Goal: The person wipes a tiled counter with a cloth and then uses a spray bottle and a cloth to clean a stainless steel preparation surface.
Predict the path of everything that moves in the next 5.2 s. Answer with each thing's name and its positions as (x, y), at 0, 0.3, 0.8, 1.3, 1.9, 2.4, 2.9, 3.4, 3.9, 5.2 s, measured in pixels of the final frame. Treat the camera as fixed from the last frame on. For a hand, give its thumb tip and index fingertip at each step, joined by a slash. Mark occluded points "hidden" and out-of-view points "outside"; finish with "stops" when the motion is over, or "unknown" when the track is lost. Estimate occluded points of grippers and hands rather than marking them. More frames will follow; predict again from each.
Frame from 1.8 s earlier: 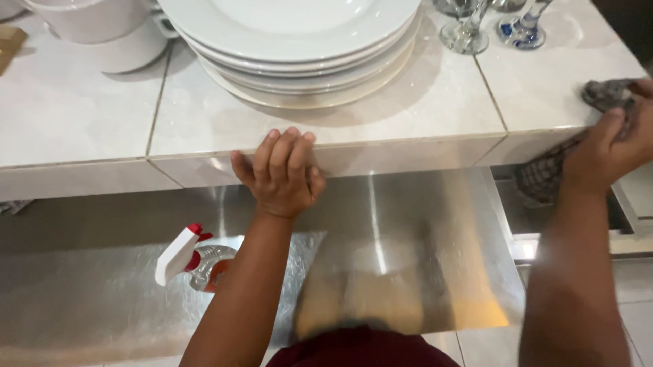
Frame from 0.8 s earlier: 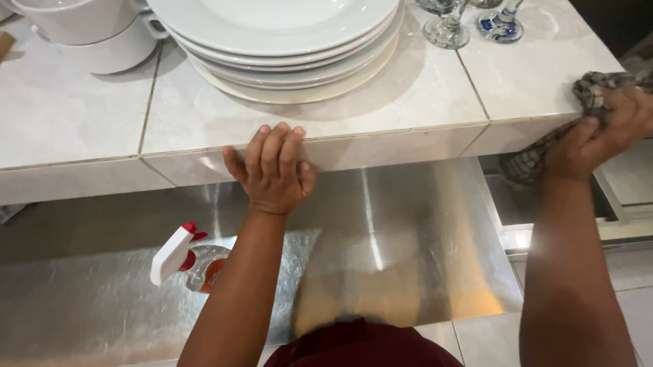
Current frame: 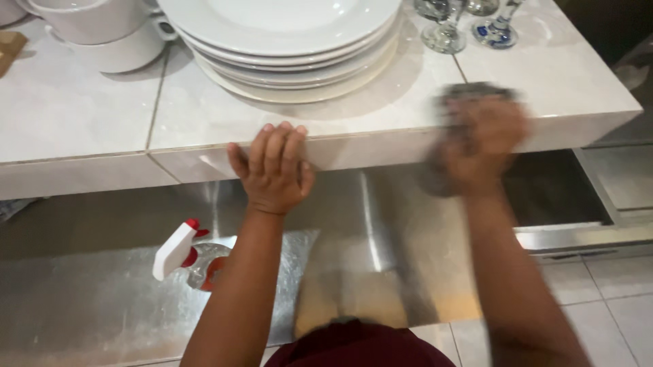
grey checked cloth: (464, 127) (568, 136) (377, 132) (571, 127) (551, 120) (559, 96) (568, 97) (544, 158) (600, 93) (508, 107)
left hand: (302, 157)/(299, 127) (296, 153)/(293, 123) (299, 155)/(296, 124) (294, 158)/(290, 126) (547, 103)/(557, 66) (533, 101)/(531, 85) (531, 99)/(534, 82) (522, 99)/(523, 82) (525, 97)/(528, 81) (424, 159)/(438, 125)
right hand: (456, 131)/(463, 100) (576, 88)/(582, 76) (350, 125)/(351, 102) (586, 79)/(595, 58) (549, 110)/(534, 83) (536, 61)/(524, 38) (551, 62)/(541, 29) (570, 143)/(588, 116) (590, 122)/(637, 81) (477, 134)/(495, 97)

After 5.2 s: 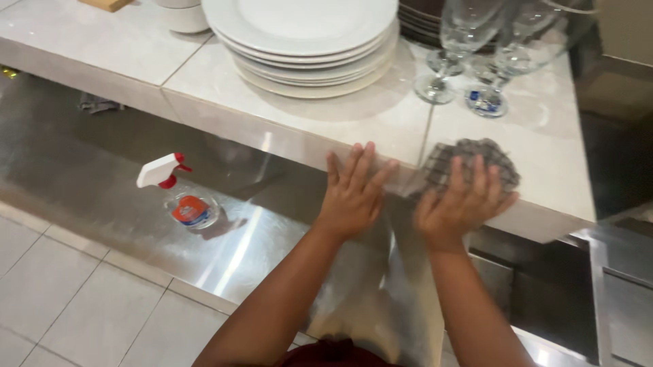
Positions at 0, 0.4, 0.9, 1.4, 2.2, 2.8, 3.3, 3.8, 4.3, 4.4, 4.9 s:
grey checked cloth: (469, 170) (324, 132) (172, 90) (244, 107) (562, 226) (464, 182) (336, 147) (514, 208) (431, 175) (478, 187) (471, 199)
left hand: (380, 188)/(393, 160) (299, 193)/(289, 151) (232, 221)/(222, 187) (248, 224)/(231, 173) (316, 159)/(311, 129) (313, 159)/(307, 133) (312, 161)/(303, 134) (306, 155)/(302, 130) (307, 155)/(307, 132) stops
right hand: (435, 185)/(459, 156) (299, 146)/(302, 121) (163, 103)/(137, 72) (237, 134)/(223, 96) (601, 220)/(603, 189) (458, 155)/(478, 128) (335, 168)/(328, 143) (510, 197)/(527, 179) (413, 203)/(405, 163) (445, 215)/(454, 168) (446, 158)/(475, 130)

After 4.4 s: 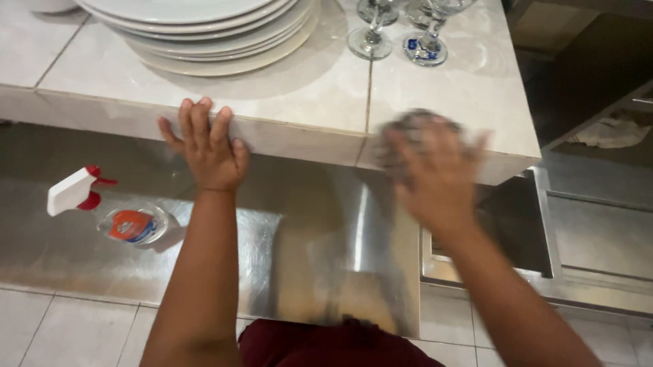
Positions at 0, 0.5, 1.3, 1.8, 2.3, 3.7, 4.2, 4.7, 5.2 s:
grey checked cloth: (420, 143) (416, 157) (175, 115) outside (78, 102) (370, 150) (492, 184) (398, 163) (335, 265)
left hand: (235, 135)/(227, 108) (235, 136)/(228, 105) (154, 169)/(108, 117) outside (79, 188)/(26, 138) (275, 153)/(247, 109) (274, 152)/(241, 109) (269, 154)/(238, 112) (259, 225)/(231, 186)
right hand: (393, 177)/(394, 127) (385, 117)/(410, 83) (163, 130)/(128, 83) outside (73, 119)/(14, 77) (356, 165)/(370, 119) (500, 165)/(521, 134) (396, 180)/(379, 157) (336, 252)/(323, 224)

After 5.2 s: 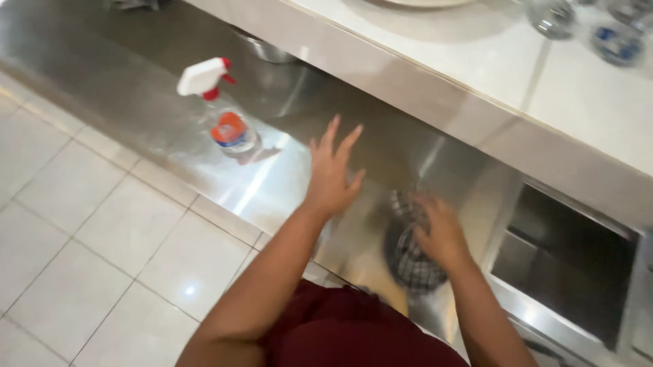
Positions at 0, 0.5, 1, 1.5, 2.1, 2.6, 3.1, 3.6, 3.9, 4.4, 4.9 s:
grey checked cloth: (413, 243) (387, 228) (406, 264) (411, 274) (423, 259) (295, 189) (416, 245) (424, 271) (361, 234) (442, 282) (440, 261)
clear spray bottle with white and red trigger: (221, 114) (221, 114) (240, 122) (275, 147) (235, 122) (202, 115) stops
left hand: (362, 175)/(355, 127) (228, 115)/(185, 91) (261, 120)/(270, 105) (303, 158)/(315, 149) (255, 115)/(256, 105) (213, 106)/(198, 94) (243, 184)/(231, 154) (296, 186)/(303, 161) stops
right hand: (419, 231)/(415, 199) (384, 216)/(386, 188) (410, 258)/(427, 237) (417, 266)/(436, 249) (436, 250)/(456, 235) (297, 185)/(298, 161) (414, 227)/(435, 216) (428, 256)/(447, 237) (363, 227)/(377, 203) (449, 272)/(482, 259) (449, 248)/(458, 229)

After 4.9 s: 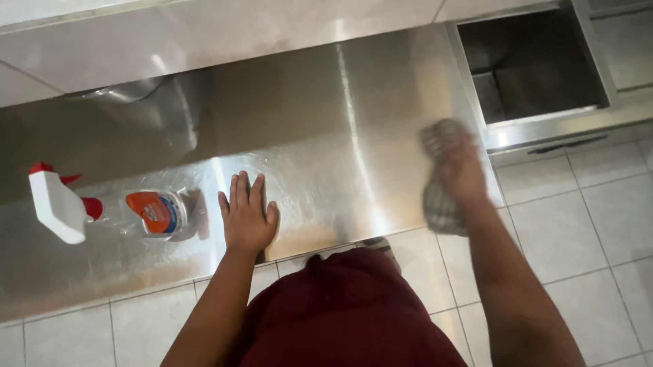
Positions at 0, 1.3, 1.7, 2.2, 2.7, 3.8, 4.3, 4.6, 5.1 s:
grey checked cloth: (445, 175) (433, 116) (333, 208) (400, 122) (404, 133) (329, 193) (364, 188) (419, 163) (446, 200)
left hand: (271, 205)/(258, 177) (267, 218)/(254, 196) (265, 219)/(251, 196) (263, 219)/(249, 196) (263, 219)/(250, 196) (249, 224)/(221, 192) (251, 220)/(234, 196) (250, 222)/(233, 198) (256, 217)/(237, 193)
right hand: (445, 159)/(441, 137) (420, 85)/(410, 68) (324, 194)/(296, 194) (390, 86)/(387, 75) (392, 120)/(378, 104) (321, 183)/(294, 181) (358, 168)/(341, 164) (400, 152)/(383, 137) (445, 203)/(428, 179)

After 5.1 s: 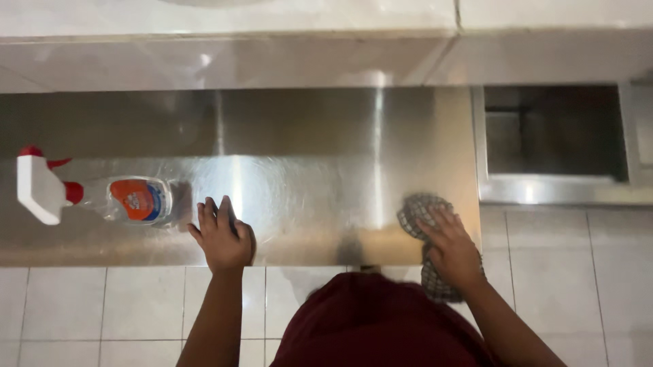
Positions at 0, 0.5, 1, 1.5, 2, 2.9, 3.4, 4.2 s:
grey checked cloth: (434, 243) (412, 206) (446, 236) (312, 252) (385, 200) (371, 184) (442, 213) (305, 223)
right hand: (433, 245)/(419, 217) (409, 194)/(409, 167) (440, 244)/(442, 211) (328, 258)/(308, 237) (384, 174)/(390, 156) (373, 161)/(376, 140) (441, 195)/(443, 167) (312, 212)/(290, 188)

